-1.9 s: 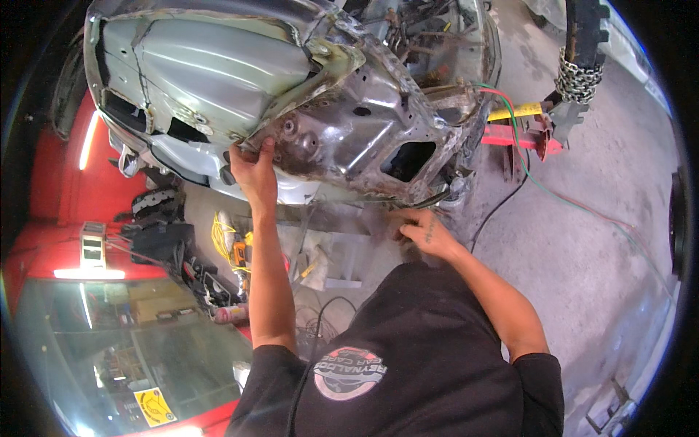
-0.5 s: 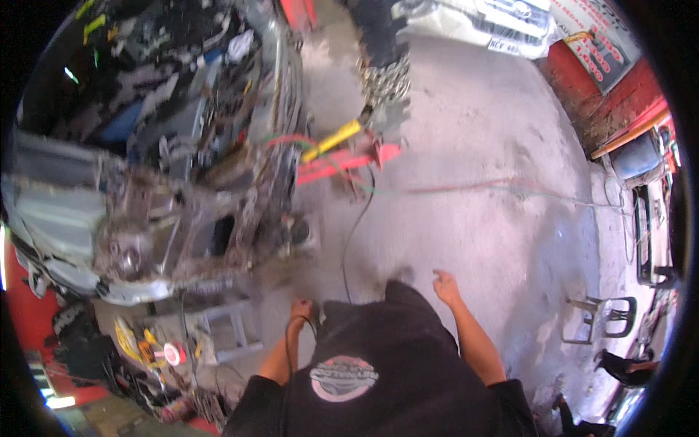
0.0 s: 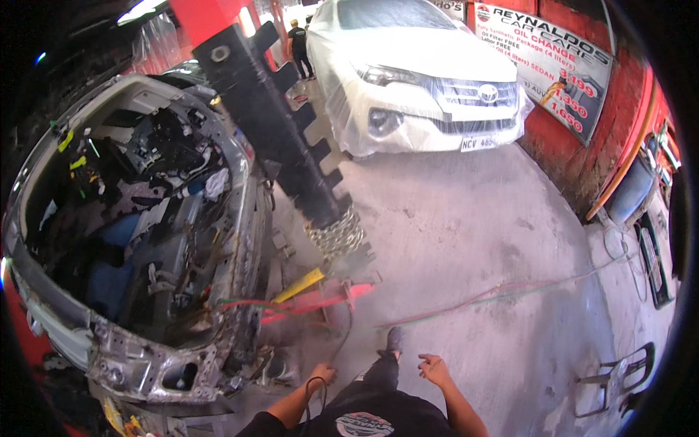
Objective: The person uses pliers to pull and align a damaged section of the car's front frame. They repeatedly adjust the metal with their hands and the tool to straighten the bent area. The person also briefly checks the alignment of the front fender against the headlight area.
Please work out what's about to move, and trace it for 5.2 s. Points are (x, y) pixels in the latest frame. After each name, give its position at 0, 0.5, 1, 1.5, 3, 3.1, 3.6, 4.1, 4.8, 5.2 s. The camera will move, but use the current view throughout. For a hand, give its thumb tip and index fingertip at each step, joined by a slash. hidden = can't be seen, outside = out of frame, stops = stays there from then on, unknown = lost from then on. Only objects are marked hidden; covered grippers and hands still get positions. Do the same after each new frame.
left hand: (334, 371)/(336, 373) (385, 270)/(385, 272) (384, 251)/(383, 255) (370, 222)/(372, 224) (262, 135)/(262, 140) (258, 131)/(258, 136) (234, 116)/(232, 119) (209, 119)/(206, 122) (212, 119)/(210, 120) (211, 116)/(209, 115)
right hand: (424, 364)/(421, 356) (485, 295)/(482, 294) (472, 238)/(472, 236) (410, 165)/(405, 168) (296, 142)/(294, 145) (294, 144)/(292, 147) (265, 137)/(263, 141) (222, 145)/(221, 150) (189, 116)/(189, 115) (182, 114)/(180, 111)

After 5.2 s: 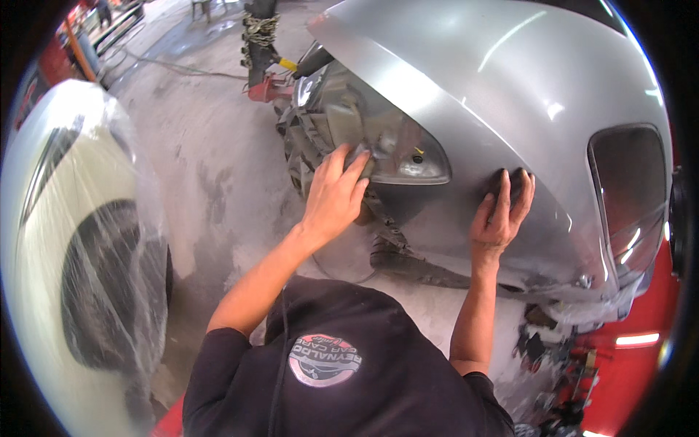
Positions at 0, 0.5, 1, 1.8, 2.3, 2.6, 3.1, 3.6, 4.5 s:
small grey wiring connector: (366, 164) (369, 172) (373, 183) (373, 183) (375, 169) (364, 169) (377, 167) (365, 165) (376, 157)
left hand: (365, 181)/(365, 151) (409, 157)/(401, 109) (404, 184)/(403, 139) (384, 208)/(387, 166) (365, 193)/(363, 153) (347, 186)/(352, 153) (368, 196)/(381, 164) (350, 199)/(362, 165) (374, 220)/(390, 186)
right hand: (498, 198)/(505, 171) (486, 196)/(496, 168) (482, 196)/(493, 167) (480, 196)/(491, 167) (480, 195)/(492, 167) (480, 196)/(489, 168) (480, 196)/(488, 168) (479, 195)/(488, 167) (469, 197)/(496, 169)

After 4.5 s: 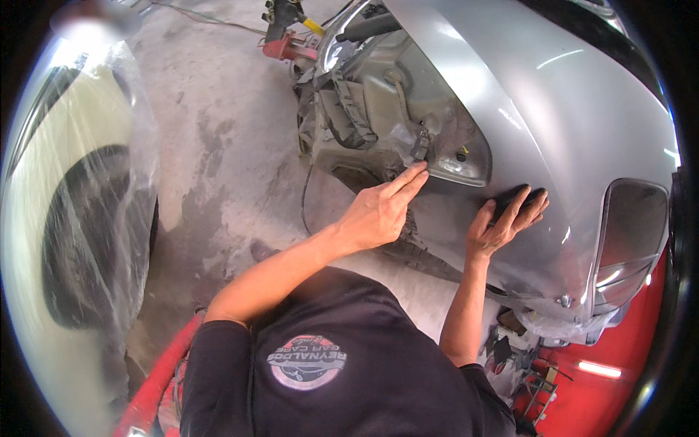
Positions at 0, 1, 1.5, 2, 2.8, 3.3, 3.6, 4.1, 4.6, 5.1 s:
small grey wiring connector: (422, 145) (364, 132) (392, 153) (419, 144) (419, 144) (419, 144) (419, 144) (419, 144) (421, 136) (351, 129)
left hand: (399, 206)/(422, 175) (353, 148)/(363, 143) (381, 150)/(388, 147) (383, 164)/(397, 126) (376, 170)/(396, 135) (392, 189)/(414, 159) (383, 174)/(406, 142) (371, 162)/(387, 126) (415, 164)/(422, 139) (346, 128)/(349, 120)

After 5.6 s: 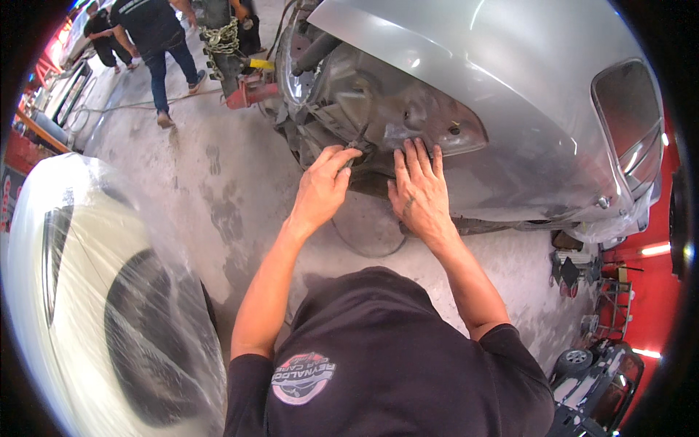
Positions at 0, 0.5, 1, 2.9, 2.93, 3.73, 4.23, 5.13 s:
small grey wiring connector: (355, 151) (369, 148) hidden hidden hidden hidden hidden hidden
left hand: (347, 171)/(355, 153) (348, 189)/(358, 161) (270, 249)/(271, 237) (149, 172)/(153, 170) (148, 168)/(151, 167) (127, 114)/(131, 114) (142, 80)/(146, 80) (165, 56)/(168, 58)
right hand: (397, 181)/(402, 149) (385, 167)/(380, 141) (306, 219)/(296, 210) (220, 111)/(219, 116) (215, 103)/(213, 108) (194, 89)/(194, 93) (195, 69)/(195, 73) (172, 90)/(173, 93)

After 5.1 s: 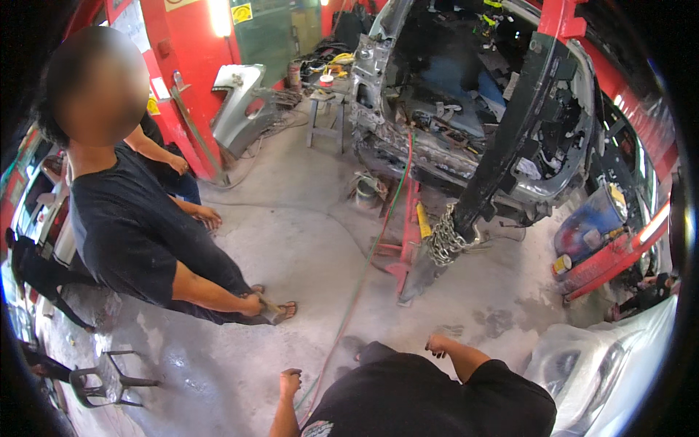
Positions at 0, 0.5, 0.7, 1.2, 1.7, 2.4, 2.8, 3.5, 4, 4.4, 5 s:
left hand: (297, 377)/(303, 372) (333, 374)/(338, 372) (339, 362)/(342, 362) (429, 342)/(431, 341) (453, 319)/(454, 319) (531, 254)/(530, 257) (562, 240)/(560, 242) (587, 204)/(585, 202) (573, 227)/(569, 226) (560, 245)/(555, 245) (566, 248)/(561, 250)
right hand: (429, 350)/(426, 352) (428, 368)/(422, 360) (447, 371)/(442, 364) (494, 387)/(488, 381) (499, 381)/(495, 376) (543, 333)/(540, 327) (557, 322)/(553, 319) (577, 262)/(574, 258) (592, 188)/(590, 175) (591, 179)/(587, 169) (590, 176)/(585, 165)

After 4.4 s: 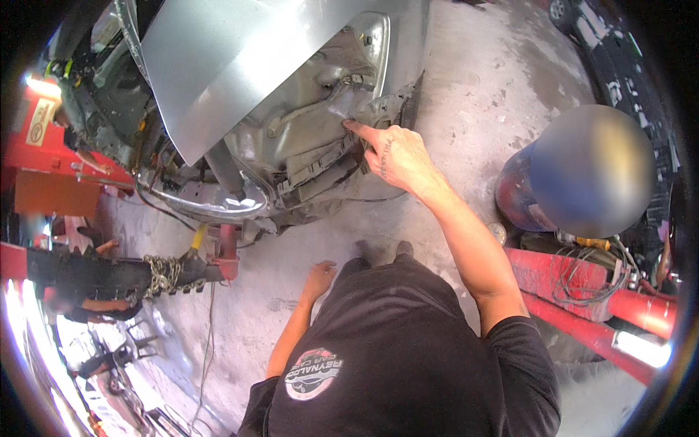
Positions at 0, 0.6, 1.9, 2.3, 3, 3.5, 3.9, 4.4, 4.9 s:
left hand: (334, 271)/(333, 265) (341, 281)/(340, 277) (336, 294)/(335, 290) (341, 317)/(341, 312) (322, 308)/(322, 303) (289, 324)/(291, 319) (294, 336)/(295, 334) (286, 332)/(289, 331) (236, 303)/(240, 301)
right hand: (373, 150)/(354, 121) (367, 140)/(340, 110) (362, 146)/(358, 127) (396, 169)/(384, 144) (348, 156)/(338, 114) (381, 156)/(394, 129) (383, 290)/(382, 285) (311, 255)/(306, 249) (227, 255)/(223, 255)

